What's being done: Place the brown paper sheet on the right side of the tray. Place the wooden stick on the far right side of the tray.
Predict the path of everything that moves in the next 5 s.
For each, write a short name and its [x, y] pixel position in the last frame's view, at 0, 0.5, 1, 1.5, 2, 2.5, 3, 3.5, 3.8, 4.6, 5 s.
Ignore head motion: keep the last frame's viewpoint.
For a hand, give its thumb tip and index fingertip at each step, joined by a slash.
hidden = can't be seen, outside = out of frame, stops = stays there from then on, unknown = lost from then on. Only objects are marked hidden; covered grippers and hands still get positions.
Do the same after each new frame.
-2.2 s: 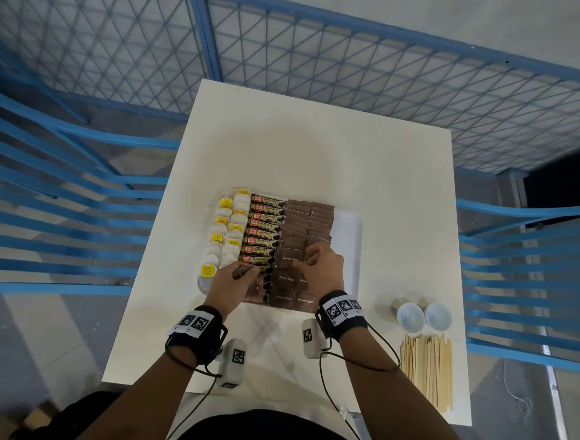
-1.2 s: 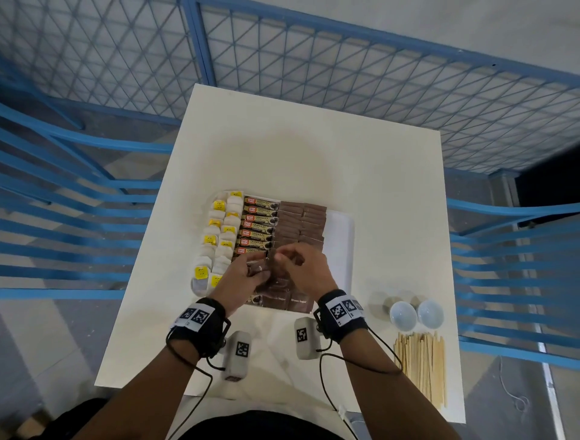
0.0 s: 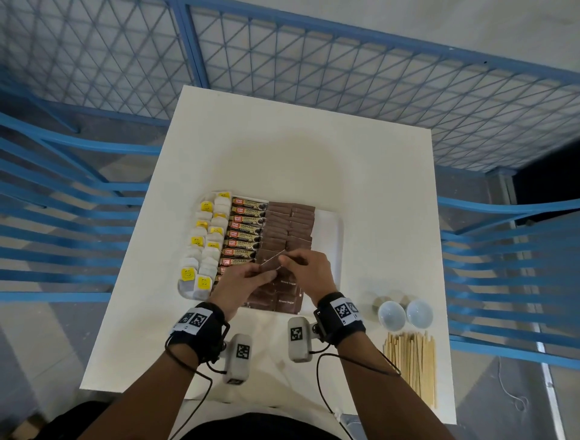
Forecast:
brown paper sachet: [273, 262] [287, 252] [295, 248] stops
bundle of wooden sticks: [401, 365] [401, 365] [401, 365] [401, 365] [401, 365] [401, 365] [394, 362] [393, 361] [388, 359] [398, 355] [409, 340]
left hand: [273, 276]/[273, 274] [261, 268]/[266, 266] [252, 265]/[259, 265] [253, 263]/[260, 263] [260, 267]/[267, 267] [324, 328]/[331, 332] [406, 376]/[400, 358] [407, 368]/[405, 357] [408, 371]/[407, 360] [434, 354]/[429, 350] [455, 354]/[446, 340]
right hand: [281, 257]/[281, 258] [293, 252]/[296, 250] [300, 248]/[305, 246] [302, 248]/[308, 243] [310, 263]/[309, 263] [369, 339]/[368, 337] [400, 376]/[434, 370] [410, 376]/[422, 368] [407, 370]/[413, 366] [411, 370]/[414, 355] [409, 358]/[405, 354]

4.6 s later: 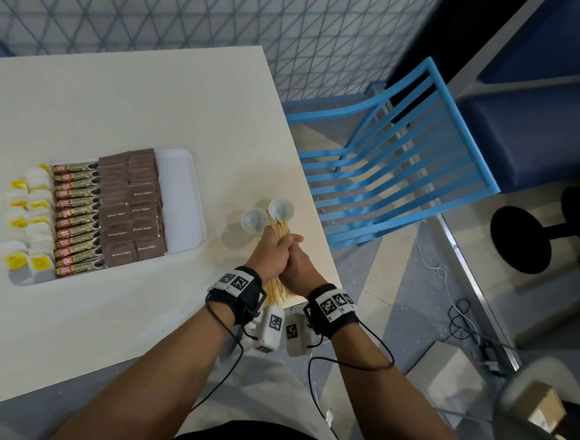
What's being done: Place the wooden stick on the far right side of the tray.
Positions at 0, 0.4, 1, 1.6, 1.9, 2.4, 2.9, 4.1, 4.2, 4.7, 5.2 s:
bundle of wooden sticks: [278, 254] [274, 234] [256, 215] [233, 191] [212, 196] hidden hidden [183, 192] stops
left hand: [288, 233]/[288, 233] [288, 219]/[284, 213] [273, 206]/[270, 227] [212, 191]/[243, 192] [198, 196]/[229, 199] [189, 186]/[198, 211] [133, 190]/[116, 213] [173, 167]/[176, 185] [173, 172]/[175, 186] [172, 186]/[170, 196] [172, 191]/[173, 196]
right hand: [277, 256]/[281, 244] [264, 244]/[264, 243] [249, 241]/[250, 237] [189, 177]/[217, 208] [161, 189]/[188, 216] [151, 235]/[154, 224] [124, 240]/[147, 245] [172, 187]/[171, 185] [170, 188]/[173, 188] [179, 190]/[181, 194] [181, 188]/[184, 194]

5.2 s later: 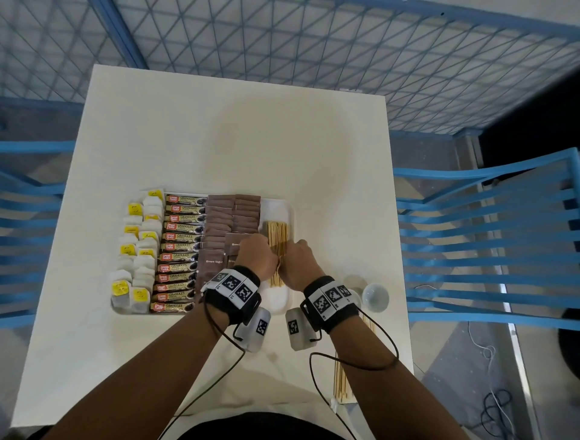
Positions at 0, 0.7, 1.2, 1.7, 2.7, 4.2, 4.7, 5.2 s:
bundle of wooden sticks: [343, 377] [343, 377] [343, 377] [348, 367] [354, 352] [255, 305] [277, 292] [305, 276]
left hand: [272, 251]/[270, 255] [275, 276]/[277, 256] [271, 280]/[275, 263] [294, 301]/[297, 296] [341, 348]/[340, 338] [270, 291]/[267, 290] [291, 282]/[282, 296] [314, 244]/[305, 258]
right hand: [285, 256]/[284, 259] [281, 283]/[285, 257] [278, 283]/[281, 259] [314, 292]/[309, 288] [352, 366]/[353, 357] [262, 314]/[267, 291] [249, 295]/[251, 291] [266, 274]/[269, 282]

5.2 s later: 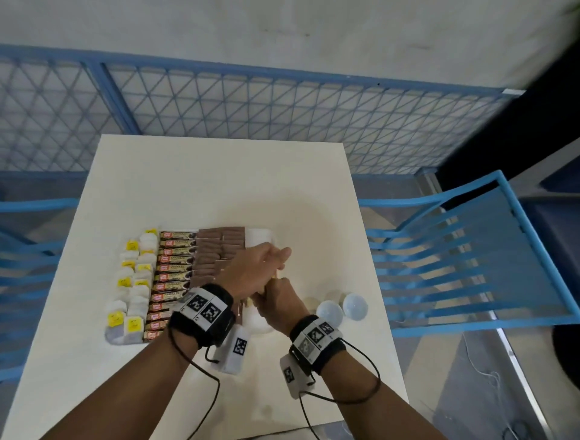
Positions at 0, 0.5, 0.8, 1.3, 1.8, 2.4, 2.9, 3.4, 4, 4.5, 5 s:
bundle of wooden sticks: [281, 265] [304, 239] [293, 237] [260, 263] [249, 268] [250, 293] [261, 285] [260, 268] stops
left hand: [289, 248]/[284, 264] [251, 214]/[283, 230] [287, 229]/[306, 235] [256, 193]/[280, 208] [256, 211]/[277, 238] [262, 252]/[261, 262] [261, 269]/[266, 274] [263, 259]/[263, 263] [256, 264]/[256, 272] [252, 266]/[254, 262] [264, 295]/[253, 276]
right hand: [252, 284]/[255, 293] [284, 230]/[286, 256] [264, 226]/[279, 255] [244, 263]/[265, 285] [238, 271]/[249, 287] [238, 295]/[238, 288] [257, 286]/[256, 275] [252, 273]/[258, 270] [262, 265]/[264, 279] [263, 267]/[266, 278] [260, 291]/[267, 270]

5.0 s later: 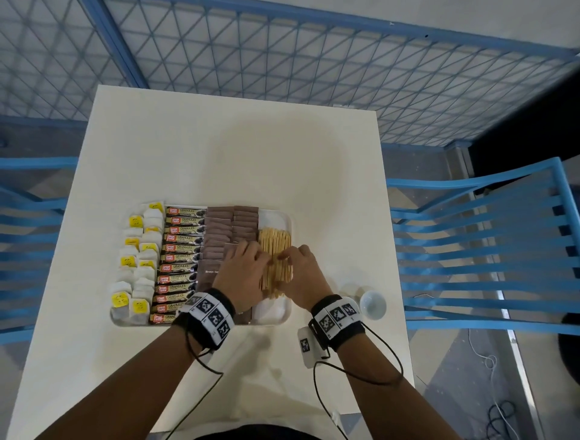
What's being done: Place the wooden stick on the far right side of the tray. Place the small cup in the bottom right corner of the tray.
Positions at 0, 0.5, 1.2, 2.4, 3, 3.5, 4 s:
bundle of wooden sticks: [275, 259] [274, 258] [275, 257] [296, 205] stops
white tray of sachets: [204, 265] [204, 265] [204, 265] [204, 265] [209, 260] [232, 211] [234, 207]
left hand: [277, 288]/[266, 265] [268, 297]/[264, 265] [268, 294]/[266, 267] [180, 328]/[178, 321] [162, 322]/[170, 322] [191, 264]/[196, 265] [200, 263]/[202, 262]
right hand: [272, 283]/[281, 260] [272, 299]/[276, 260] [277, 296]/[281, 262] [240, 327]/[239, 324] [254, 324]/[249, 322] [276, 267]/[271, 267] [276, 264]/[271, 260]

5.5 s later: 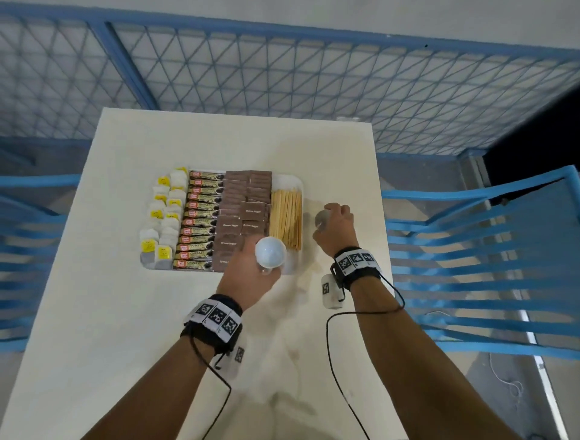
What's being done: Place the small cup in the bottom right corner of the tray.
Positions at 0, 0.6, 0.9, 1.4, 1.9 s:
small white cup: [270, 253] [262, 240] [267, 241] [320, 237] [317, 229]
small white cup: [324, 220] [315, 199] stops
left hand: [276, 270]/[265, 243] [275, 254]/[258, 229] [276, 259]/[263, 233] [273, 269]/[273, 255] [265, 278]/[269, 272]
right hand: [319, 232]/[326, 210] [304, 212]/[323, 183] [269, 239]/[284, 217] [308, 242]/[326, 226] [306, 234]/[325, 221]

